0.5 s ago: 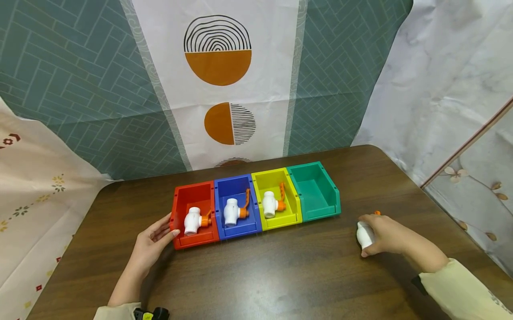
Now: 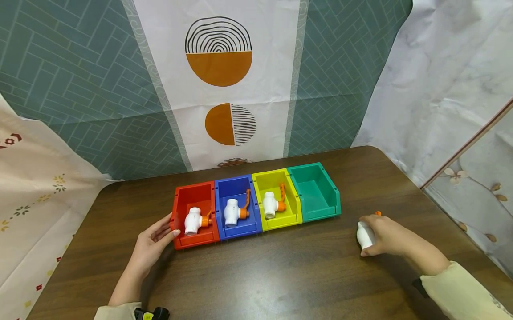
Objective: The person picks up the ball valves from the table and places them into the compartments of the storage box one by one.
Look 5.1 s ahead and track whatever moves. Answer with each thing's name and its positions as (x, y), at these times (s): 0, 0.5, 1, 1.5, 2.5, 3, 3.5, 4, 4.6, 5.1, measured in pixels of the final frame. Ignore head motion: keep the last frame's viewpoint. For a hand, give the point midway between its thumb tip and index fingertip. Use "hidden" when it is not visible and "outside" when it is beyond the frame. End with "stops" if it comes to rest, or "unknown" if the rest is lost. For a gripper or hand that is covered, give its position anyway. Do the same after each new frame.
white ball valve with orange handle: (368, 234) (365, 228) (358, 221) (348, 215) (323, 196) (317, 193) (313, 191) (313, 192) stops
right hand: (359, 240) (356, 231) (350, 225) (341, 220) (316, 200) (311, 197) (307, 194) stops

